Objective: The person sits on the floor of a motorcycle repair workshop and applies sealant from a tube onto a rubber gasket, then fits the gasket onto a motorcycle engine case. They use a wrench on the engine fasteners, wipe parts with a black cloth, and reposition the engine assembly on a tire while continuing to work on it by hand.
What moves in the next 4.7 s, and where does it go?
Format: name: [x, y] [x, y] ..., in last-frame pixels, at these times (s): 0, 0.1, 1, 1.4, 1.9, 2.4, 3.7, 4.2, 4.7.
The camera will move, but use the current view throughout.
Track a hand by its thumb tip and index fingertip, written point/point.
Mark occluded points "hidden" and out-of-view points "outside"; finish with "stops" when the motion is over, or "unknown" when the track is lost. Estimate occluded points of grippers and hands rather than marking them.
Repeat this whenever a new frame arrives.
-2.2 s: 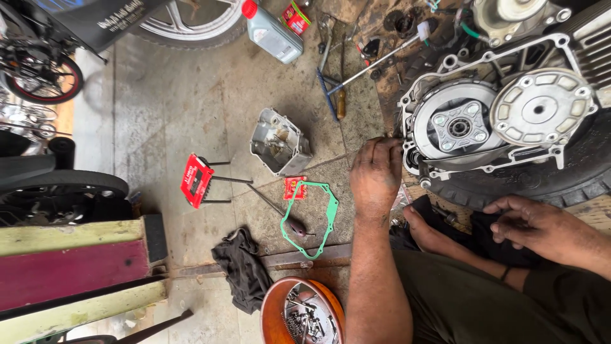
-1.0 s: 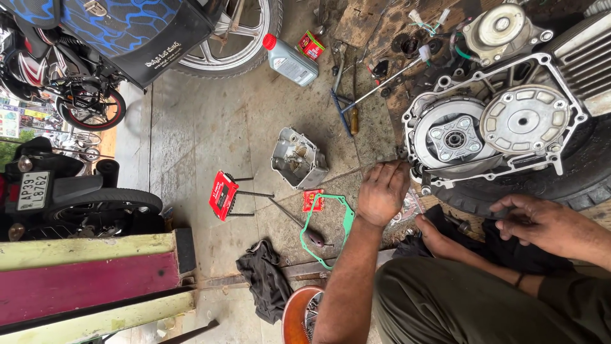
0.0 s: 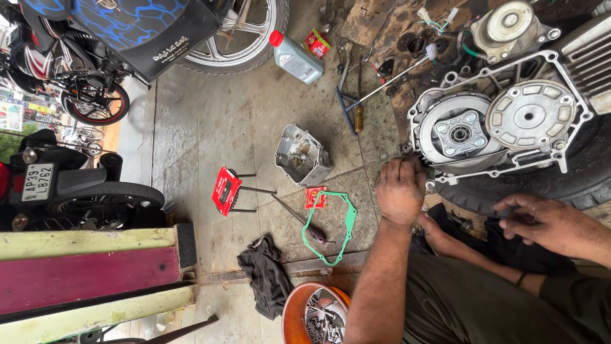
left hand: [419, 166]/[413, 154] [417, 167]/[412, 157] [405, 162]/[403, 160] [409, 168]/[405, 161] [416, 170]/[410, 166] [414, 169]/[410, 166] [413, 164]/[410, 161] [417, 161]/[415, 161] [411, 160]/[410, 160]

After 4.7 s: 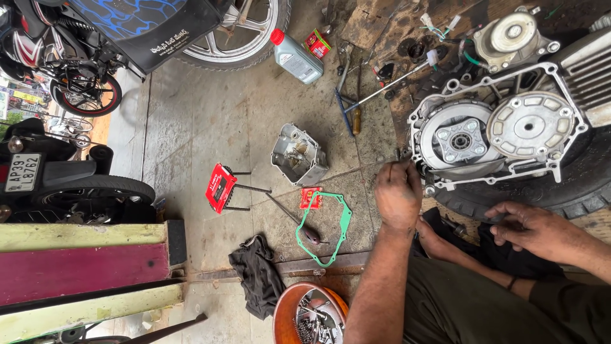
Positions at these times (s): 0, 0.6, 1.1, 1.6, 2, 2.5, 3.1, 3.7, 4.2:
small grey scraper blade: [497, 218] [515, 212] [526, 214] [518, 219] [515, 217] [511, 216] [499, 220] [459, 240] [490, 267]
left hand: [410, 164]/[410, 163] [410, 153]/[413, 146] [413, 148]/[416, 139] [403, 129]/[407, 121] [403, 131]/[407, 124] [401, 125]/[410, 113] [421, 108]/[435, 97] [442, 240]/[441, 234] [413, 222]/[408, 214]
right hand: [492, 231]/[491, 217] [510, 222]/[509, 210] [522, 217]/[518, 207] [511, 226]/[511, 216] [509, 224]/[508, 212] [505, 224]/[504, 213] [497, 228]/[494, 216] [475, 237]/[465, 236] [500, 273]/[490, 267]

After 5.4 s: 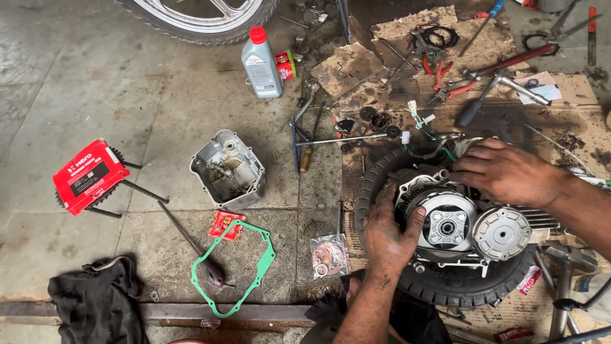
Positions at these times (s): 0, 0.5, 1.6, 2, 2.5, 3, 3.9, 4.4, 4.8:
left hand: [423, 211]/[391, 188] [424, 210]/[394, 187] [416, 211]/[390, 189] [411, 210]/[383, 188] stops
right hand: [477, 188]/[446, 172] [492, 189]/[454, 174] [492, 197]/[471, 182] [501, 196]/[475, 185] [506, 191]/[489, 180] [511, 194]/[493, 183] [522, 188]/[515, 175] [520, 199]/[504, 185] [514, 193]/[508, 184]

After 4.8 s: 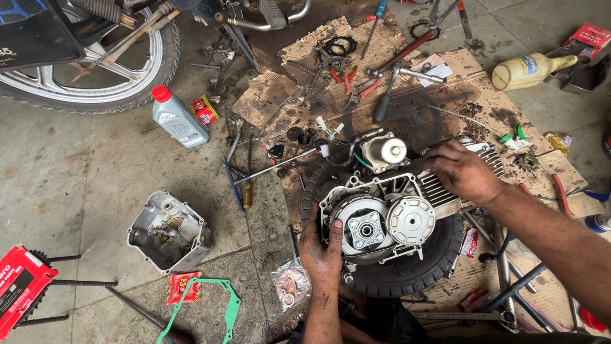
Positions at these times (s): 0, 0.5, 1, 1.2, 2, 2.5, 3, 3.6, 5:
right hand: [432, 174]/[424, 167] [422, 171]/[417, 166] [423, 173]/[411, 170] [421, 171]/[410, 170] [420, 175]/[406, 174] [421, 174]/[406, 172] [420, 171]/[407, 171] [424, 175]/[410, 171] [421, 178]/[418, 169]

